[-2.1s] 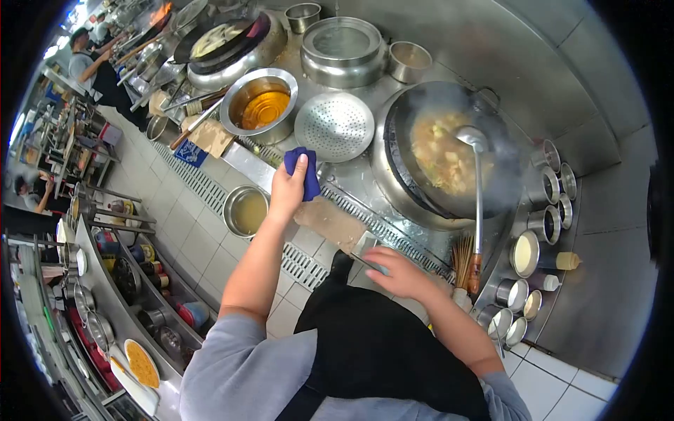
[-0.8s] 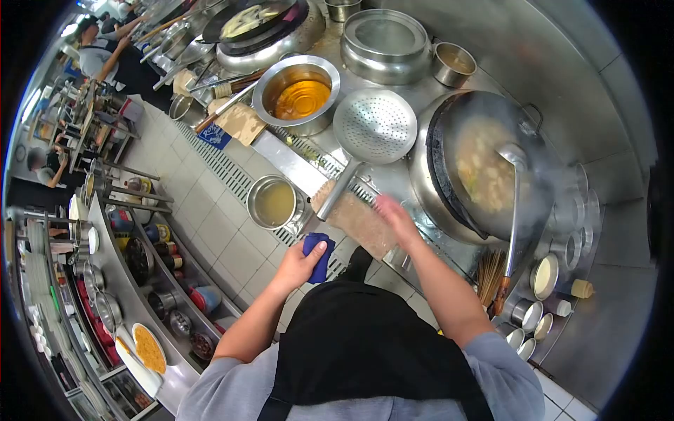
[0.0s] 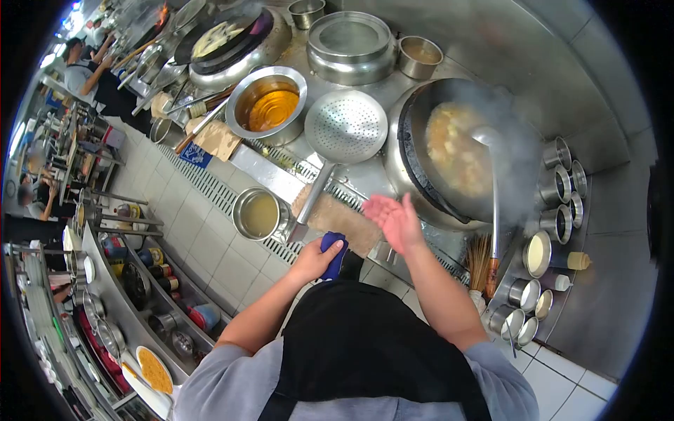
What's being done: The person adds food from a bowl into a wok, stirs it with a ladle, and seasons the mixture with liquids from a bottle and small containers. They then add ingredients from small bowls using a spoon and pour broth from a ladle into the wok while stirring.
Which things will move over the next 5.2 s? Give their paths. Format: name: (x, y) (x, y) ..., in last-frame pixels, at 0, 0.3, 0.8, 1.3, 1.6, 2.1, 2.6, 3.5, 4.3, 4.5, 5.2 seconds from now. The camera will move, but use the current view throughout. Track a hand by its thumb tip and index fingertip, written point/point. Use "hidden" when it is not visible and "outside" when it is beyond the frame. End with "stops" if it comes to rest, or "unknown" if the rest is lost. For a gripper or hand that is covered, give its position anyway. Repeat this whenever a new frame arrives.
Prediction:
blue cloth: (334, 254) (357, 218) (353, 219) (347, 227) stops
steel ladle with wooden grip: (496, 202) (496, 202) (495, 222) (556, 273) (545, 305) (537, 299) (540, 296) (539, 301) stops
left hand: (341, 241)/(337, 246) (363, 224)/(350, 221) (362, 232)/(356, 206) (443, 261)/(445, 246) (506, 292)/(501, 288) (524, 257)/(520, 266) (525, 258)/(522, 266) (521, 256)/(518, 264) stops
right hand: (401, 198)/(372, 208) (447, 197)/(423, 220) (492, 256)/(512, 232) (527, 325)/(537, 315) (522, 346)/(535, 334) (516, 346)/(527, 333) stops

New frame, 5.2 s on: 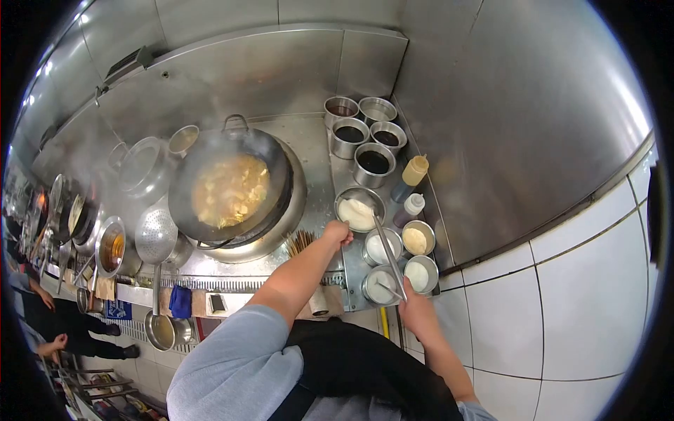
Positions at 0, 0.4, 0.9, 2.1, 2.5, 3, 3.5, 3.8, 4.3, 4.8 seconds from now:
blue cloth: (181, 302) (181, 302) (181, 302) (181, 302) (181, 294) (186, 293) (186, 294) (175, 303) (198, 292) (219, 247)
steel ladle with wooden grip: (386, 244) (398, 241) (399, 247) (387, 244) (269, 220) (233, 207) (228, 216) (250, 221) (264, 213) (254, 208)
left hand: (347, 219)/(350, 229) (347, 218)/(350, 229) (348, 219)/(350, 229) (247, 305)/(245, 310) (190, 302)/(173, 292) (189, 301)/(176, 294) (190, 302)/(179, 296) (156, 295)/(164, 292) (184, 281)/(199, 284) (213, 232)/(220, 236)
right hand: (405, 302)/(409, 277) (410, 295)/(416, 272) (408, 290)/(403, 275) (413, 283)/(404, 274) (302, 250)/(287, 243) (239, 239)/(239, 224) (234, 250)/(237, 233) (273, 264)/(273, 241) (284, 248)/(283, 224) (268, 245)/(272, 223)

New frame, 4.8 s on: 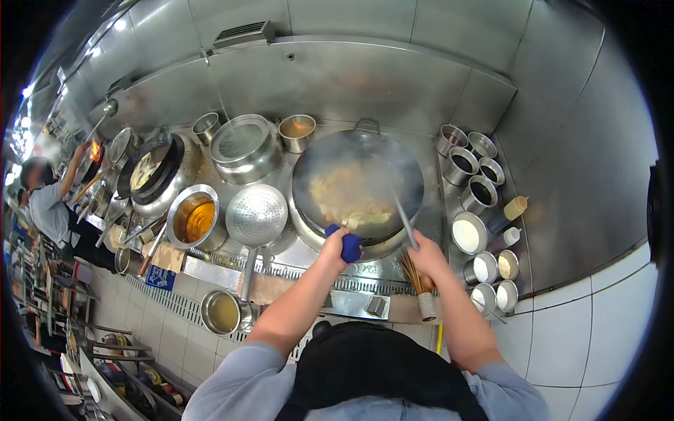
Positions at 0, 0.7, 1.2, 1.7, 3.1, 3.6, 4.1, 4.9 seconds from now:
blue cloth: (345, 243) (352, 246) (351, 244) (351, 245) (346, 287) (346, 267) (348, 256) (344, 275)
steel ladle with wooden grip: (401, 214) (380, 225) (383, 228) (383, 230) (401, 229) (396, 249) (397, 250) (392, 230)
black wok with loop handles: (358, 185) (355, 186) (356, 182) (356, 182) (355, 205) (357, 198) stops
left hand: (348, 228)/(352, 232) (354, 236)/(356, 236) (351, 233)/(353, 234) (351, 232)/(353, 232) (351, 276)/(352, 276) (346, 252)/(349, 256) (347, 244)/(352, 248) (345, 264)/(348, 263)
right hand: (412, 250)/(414, 231) (397, 269)/(392, 256) (400, 267)/(395, 247) (396, 264)/(394, 245) (427, 281)/(425, 253) (429, 299)/(426, 271) (442, 301)/(433, 274) (419, 285)/(417, 259)

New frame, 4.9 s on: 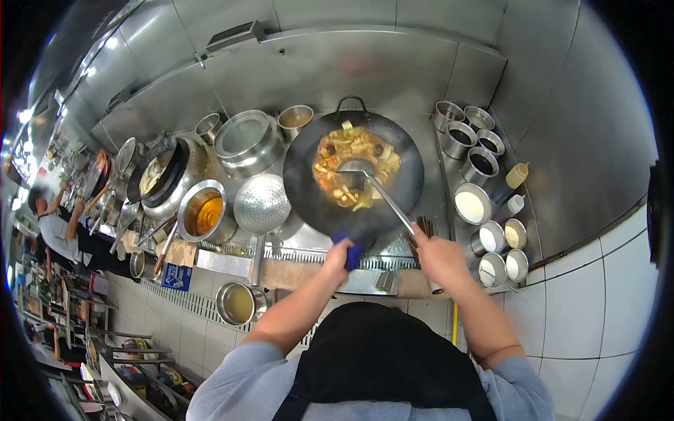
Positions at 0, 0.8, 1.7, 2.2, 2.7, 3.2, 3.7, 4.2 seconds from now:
blue cloth: (350, 252) (354, 251) (351, 219) (303, 295) (260, 320) (256, 321) (272, 304) (309, 281)
steel ladle with wooden grip: (390, 201) (403, 203) (421, 213) (348, 189) (219, 212) (215, 217) (327, 164) (381, 183)
left hand: (350, 241)/(353, 241) (357, 240)/(358, 238) (351, 204)/(354, 209) (304, 281)/(314, 289) (255, 308)/(269, 313) (251, 309)/(265, 313) (273, 292)/(281, 298) (311, 269)/(317, 276)
right hand: (421, 253)/(417, 227) (444, 255)/(435, 228) (453, 266)/(454, 243) (373, 236)/(365, 221) (242, 234)/(239, 232) (231, 234)/(232, 228) (339, 188)/(334, 186) (390, 214)/(386, 208)

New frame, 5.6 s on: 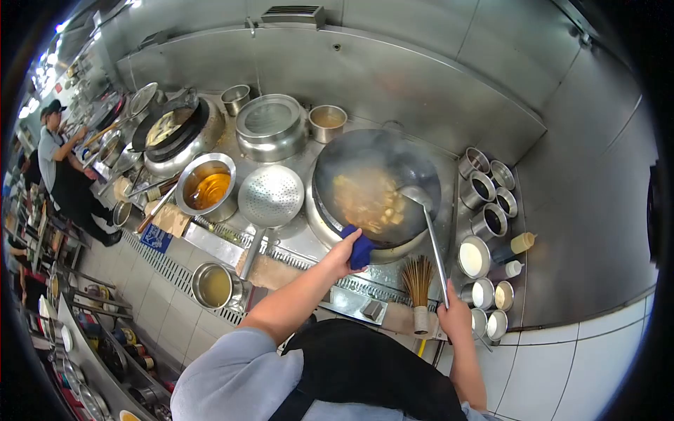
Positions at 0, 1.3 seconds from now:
steel ladle with wooden grip: (435, 247) (417, 272)
right hand: (443, 307)/(449, 282) (442, 331)/(445, 300)

